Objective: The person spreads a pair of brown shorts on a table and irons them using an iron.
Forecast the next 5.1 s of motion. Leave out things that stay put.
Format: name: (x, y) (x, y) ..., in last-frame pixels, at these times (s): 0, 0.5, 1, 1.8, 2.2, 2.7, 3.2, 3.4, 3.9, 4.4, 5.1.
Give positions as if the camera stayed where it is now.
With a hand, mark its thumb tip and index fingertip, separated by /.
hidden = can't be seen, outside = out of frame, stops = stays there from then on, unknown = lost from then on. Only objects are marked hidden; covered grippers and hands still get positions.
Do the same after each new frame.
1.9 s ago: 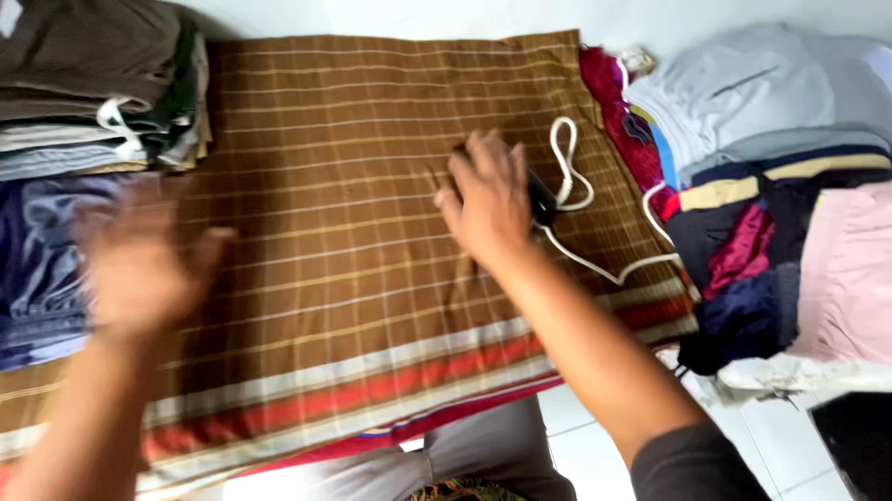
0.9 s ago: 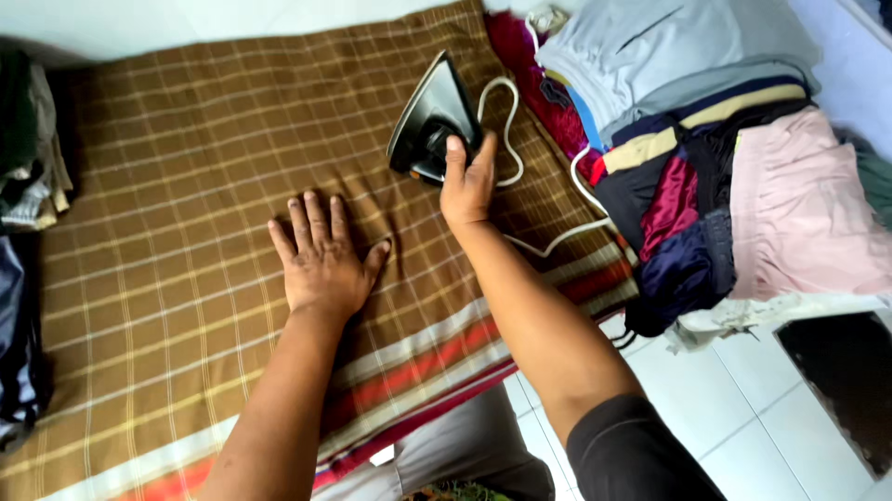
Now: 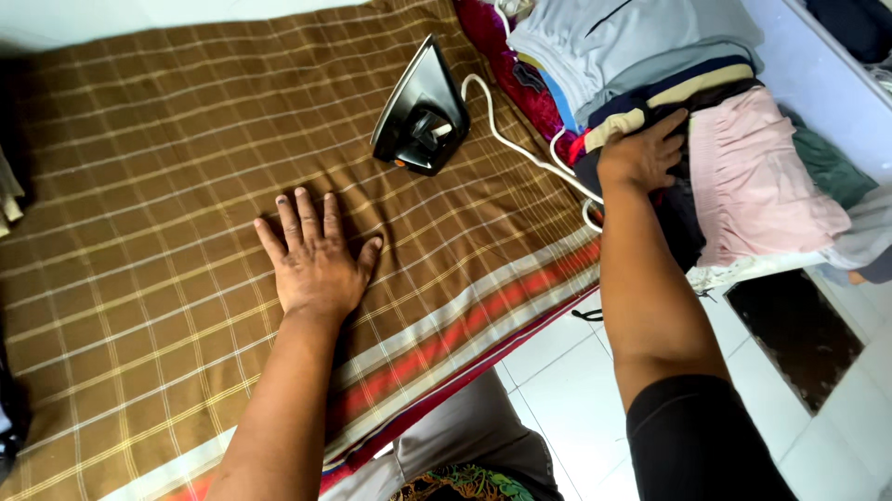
purple-brown satin shorts: (677, 188) (651, 189) (602, 187) (479, 171) (307, 214) (275, 281) (315, 259) (287, 254) (279, 258) stops
pink shorts: (760, 178) (735, 160) (693, 142) (611, 231) (451, 306) (470, 256) (562, 145) (573, 131) stops
navy-purple shorts with logo and magenta panel: (660, 232) (660, 232) (612, 253) (560, 304) (527, 295) (498, 287) (477, 281) (477, 281) (506, 215) (475, 203) (513, 218)
bunch of black, beige and navy shorts: (661, 100) (652, 98) (631, 63) (647, 109) (595, 152) stops
left hand: (377, 241)/(328, 198) (422, 242)/(393, 200) (465, 230)/(449, 190) (430, 278)/(414, 243) (248, 257)/(241, 251) (223, 255)/(221, 247) (170, 268)/(156, 268) (130, 272)/(125, 254) (169, 273)/(159, 264) (197, 268)/(196, 258) (235, 262)/(227, 239)
right hand: (620, 130)/(687, 113) (597, 145)/(612, 128) (487, 161)/(480, 138) (347, 226)/(331, 201) (423, 235)/(421, 175) (511, 158)/(519, 153) (611, 66)/(606, 41) (485, 219)/(521, 155) (536, 143)/(542, 108) (455, 209)/(457, 173) (396, 219)/(402, 191)

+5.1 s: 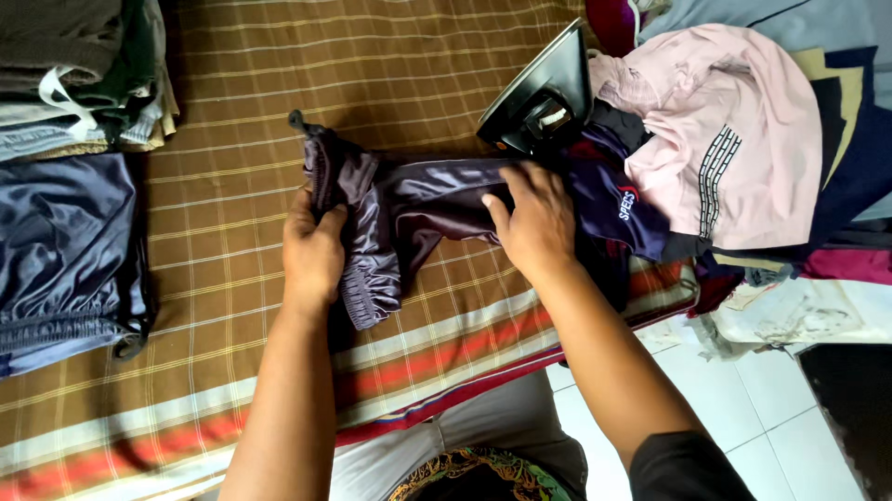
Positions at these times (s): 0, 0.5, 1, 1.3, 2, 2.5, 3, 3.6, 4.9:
purple-brown satin shorts: (411, 209) (437, 230) (439, 230) (401, 245) (393, 228) (398, 222) (397, 231) (395, 250) (404, 246)
left hand: (342, 208)/(339, 185) (331, 216)/(333, 196) (331, 207)/(330, 200) (260, 206)/(251, 191) (227, 152)/(230, 176) (299, 284)/(237, 264) (260, 280)/(231, 275) (248, 259)/(205, 277) (271, 293)/(196, 261)
right hand: (491, 199)/(504, 172) (580, 188)/(594, 173) (584, 164)/(585, 169) (533, 200)/(528, 183) (444, 124)/(442, 122) (514, 199)/(533, 183) (521, 221)/(538, 214) (534, 251)/(558, 225) (532, 230)/(554, 201)

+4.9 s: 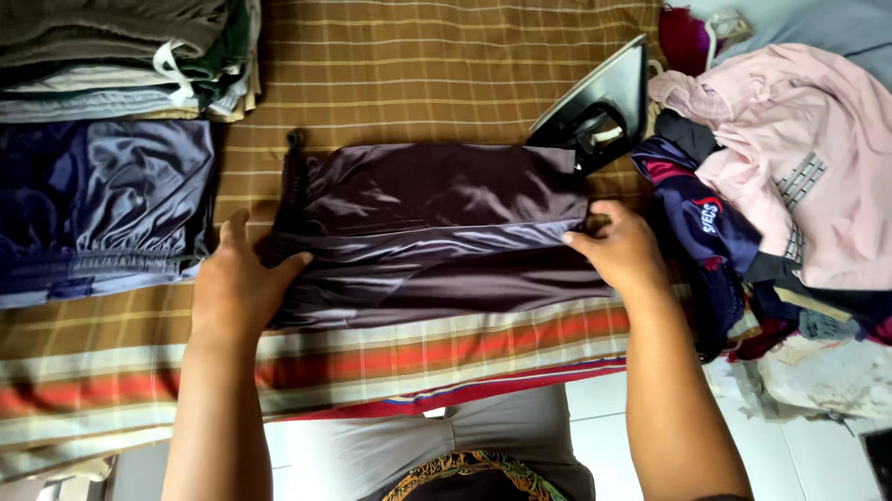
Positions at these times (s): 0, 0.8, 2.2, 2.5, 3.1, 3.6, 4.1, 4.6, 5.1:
black clothes iron: (596, 114) (643, 104) (663, 102) (553, 175) (572, 153) (565, 154) (566, 177) (566, 173) (593, 156)
purple-brown satin shorts: (435, 234) (429, 241) (459, 206) (439, 210) (452, 204) (439, 205) (449, 204) (443, 208) (444, 200)
left hand: (307, 258)/(247, 219) (527, 164)/(513, 136) (547, 118)/(513, 72) (494, 123)/(476, 113) (437, 132)/(405, 119) (360, 107)/(330, 90) (350, 252)/(317, 275) (313, 285)/(256, 227) (432, 222)/(425, 174)
right hand: (565, 236)/(592, 210) (678, 93)/(675, 105) (696, 95)/(697, 108) (548, 151)/(572, 157) (563, 113)/(591, 114) (557, 106)/(582, 111) (548, 142)/(583, 134) (543, 167)/(570, 156) (564, 115)/(621, 125)

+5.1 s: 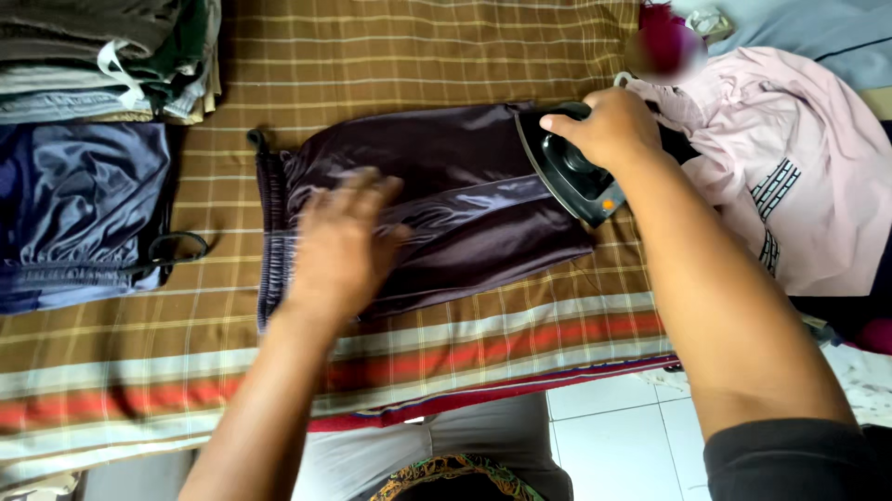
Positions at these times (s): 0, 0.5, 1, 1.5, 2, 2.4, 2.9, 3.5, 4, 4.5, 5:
black clothes iron: (571, 161) (527, 218) (519, 209) (539, 180) (542, 180) (540, 178) (541, 177) (553, 177) (531, 197) (544, 158) (531, 165)
left hand: (403, 231)/(395, 182) (476, 292)/(448, 221) (497, 293)/(499, 258) (497, 254)/(486, 253) (518, 275)/(507, 274) (506, 247)/(496, 247) (540, 279)/(523, 254) (539, 263)/(531, 259) (498, 247)/(471, 190) (492, 249)/(465, 191) (433, 162)/(411, 125)
right hand: (543, 119)/(600, 130) (511, 217)/(533, 200) (497, 209)/(523, 183) (521, 175)/(549, 155) (518, 171)/(558, 158) (518, 170)/(564, 159) (517, 169)/(562, 158) (529, 159)/(593, 154) (515, 154)/(552, 155) (521, 100)/(558, 113) (500, 113)/(542, 115)

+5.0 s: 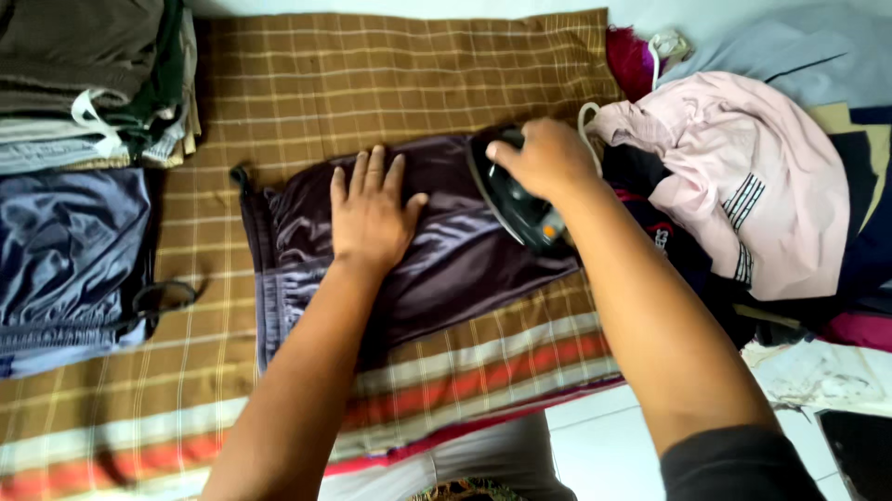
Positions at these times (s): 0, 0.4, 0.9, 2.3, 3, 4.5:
black clothes iron: (519, 192) (525, 201) (525, 201) (528, 174) (510, 186) (407, 172)
left hand: (424, 195)/(399, 159) (355, 178)/(342, 158) (349, 176)/(339, 167) (461, 232)/(433, 177) (456, 229)/(426, 169) (290, 154)/(265, 147)
right hand: (489, 148)/(527, 146) (512, 111)/(505, 117) (509, 131)/(512, 126) (503, 140)/(539, 119) (478, 161)/(505, 145) (372, 171)/(373, 141)

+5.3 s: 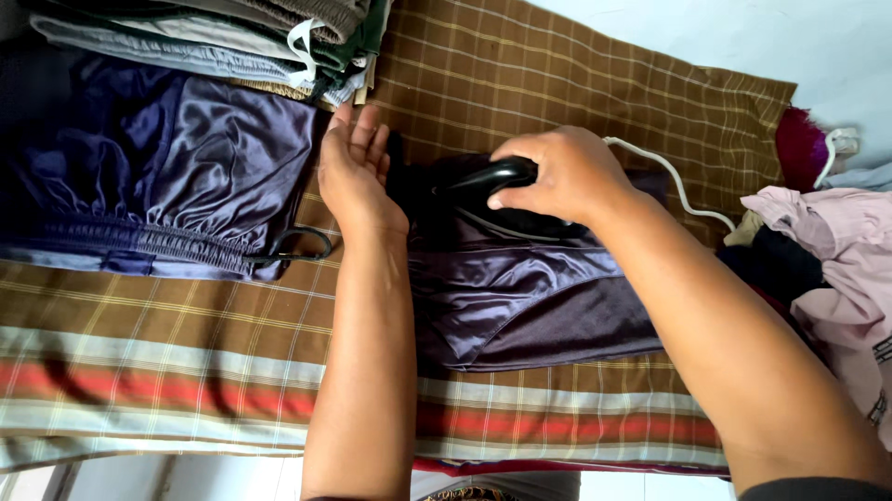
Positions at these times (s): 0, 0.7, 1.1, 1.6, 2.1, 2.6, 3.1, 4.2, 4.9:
black clothes iron: (505, 195) (486, 200) (474, 209) (453, 208) (446, 199) (441, 202) (452, 203) (452, 291) (450, 333)
left hand: (338, 126)/(344, 105) (391, 125)/(382, 121) (400, 178)/(390, 144) (389, 173)/(379, 145) (373, 145)/(375, 140) (391, 120)/(391, 168) (387, 129)/(396, 164) (407, 205)/(401, 131) (408, 204)/(403, 130)
right hand: (498, 198)/(493, 165) (468, 204)/(469, 168) (470, 214)/(465, 178) (447, 214)/(442, 179) (427, 206)/(426, 168) (426, 206)/(421, 167) (422, 203)/(423, 174) (429, 296)/(438, 258) (436, 353)/(437, 310)

